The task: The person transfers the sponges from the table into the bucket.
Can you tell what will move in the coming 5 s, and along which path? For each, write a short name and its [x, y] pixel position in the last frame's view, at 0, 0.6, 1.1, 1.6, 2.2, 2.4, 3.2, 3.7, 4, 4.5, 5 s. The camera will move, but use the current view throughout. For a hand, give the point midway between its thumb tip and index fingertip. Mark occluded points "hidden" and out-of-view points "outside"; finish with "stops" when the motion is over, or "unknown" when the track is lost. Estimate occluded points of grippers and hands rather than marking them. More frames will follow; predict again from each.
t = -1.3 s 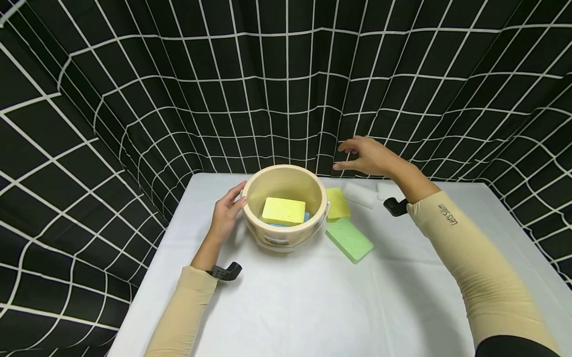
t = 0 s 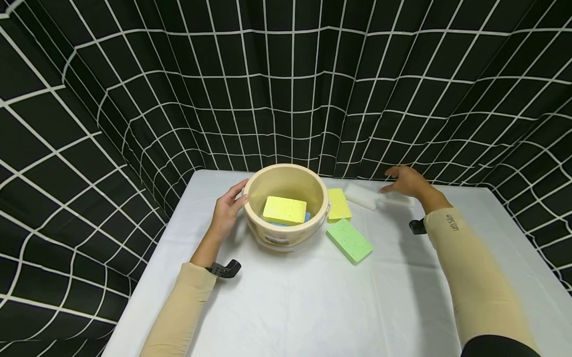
white sponge: [396, 196] [396, 196] [396, 196] [392, 195] [396, 195] [402, 197] [407, 188] [402, 179] [395, 171] [385, 165] [375, 160]
right hand: [388, 183] [389, 193] [390, 192] [393, 191] [402, 194] [408, 193] [411, 181] [406, 173] [397, 168] [386, 161] [375, 154]

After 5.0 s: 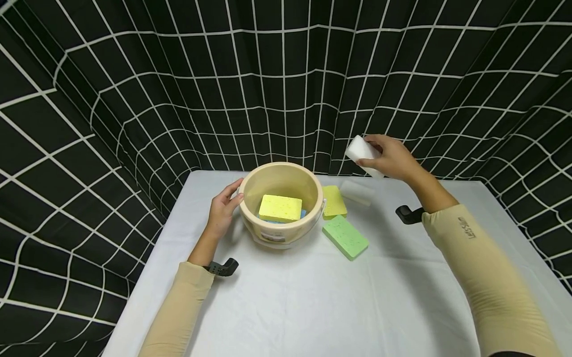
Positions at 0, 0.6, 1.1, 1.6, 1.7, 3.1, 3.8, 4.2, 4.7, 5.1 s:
white sponge: [364, 156] [346, 152] [329, 153] [313, 155] [310, 155] [276, 191] [275, 197] [276, 200] stops
right hand: [367, 151] [349, 147] [331, 148] [315, 152] [312, 153] [274, 188] [273, 196] [274, 199] [274, 198] [277, 187]

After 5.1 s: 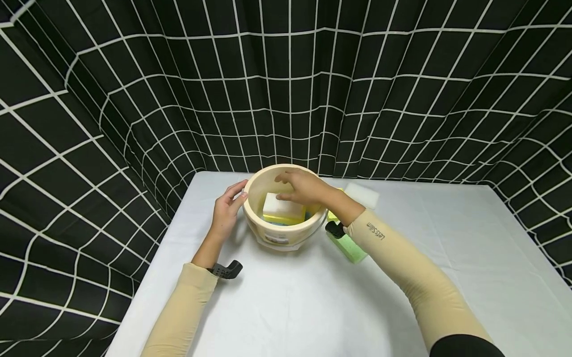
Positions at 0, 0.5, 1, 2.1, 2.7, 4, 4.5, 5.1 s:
right hand: [282, 189] [299, 178] [325, 185] [354, 218] [351, 230] [350, 238] [350, 237] [354, 234]

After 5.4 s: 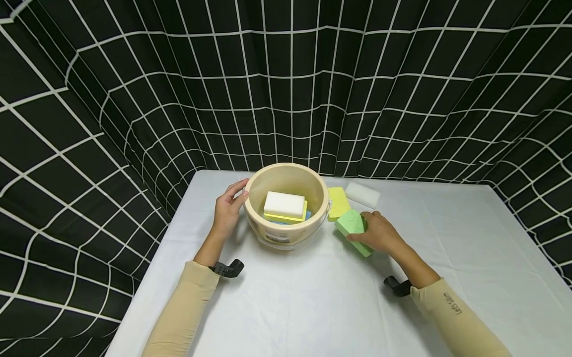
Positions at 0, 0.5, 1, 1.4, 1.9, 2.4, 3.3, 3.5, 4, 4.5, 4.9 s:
green sponge: [355, 232] [360, 223] [362, 212] [363, 202] [363, 187] [356, 176] [337, 162] [329, 162] [310, 162] [297, 171] [291, 177]
right hand: [360, 227] [365, 218] [368, 207] [369, 198] [367, 184] [360, 172] [341, 159] [333, 160] [312, 161] [298, 170] [291, 176]

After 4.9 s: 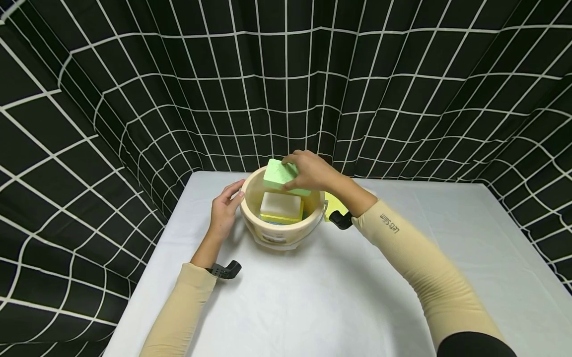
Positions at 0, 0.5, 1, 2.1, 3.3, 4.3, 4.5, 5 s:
green sponge: [287, 178] [283, 184] [281, 192] [283, 199] stops
right hand: [287, 176] [283, 184] [281, 193] [297, 167] [358, 173] [365, 193] [365, 194] [369, 195]

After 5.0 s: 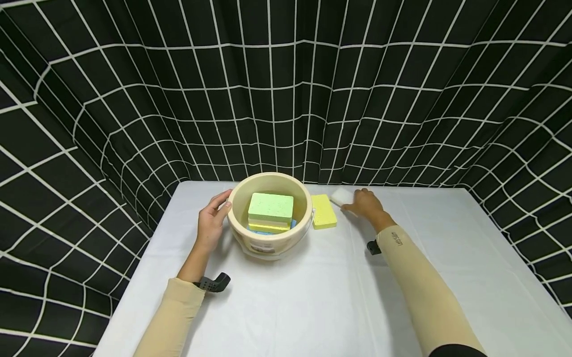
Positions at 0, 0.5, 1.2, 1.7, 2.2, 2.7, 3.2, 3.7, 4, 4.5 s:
white sponge: [346, 198] [340, 191] [331, 176] [327, 167] [315, 165] [304, 166] [292, 172] [283, 175] [279, 179] [274, 187]
right hand: [356, 201] [349, 193] [341, 178] [337, 169] [325, 166] [312, 168] [300, 172] [291, 176] [286, 181] [280, 189]

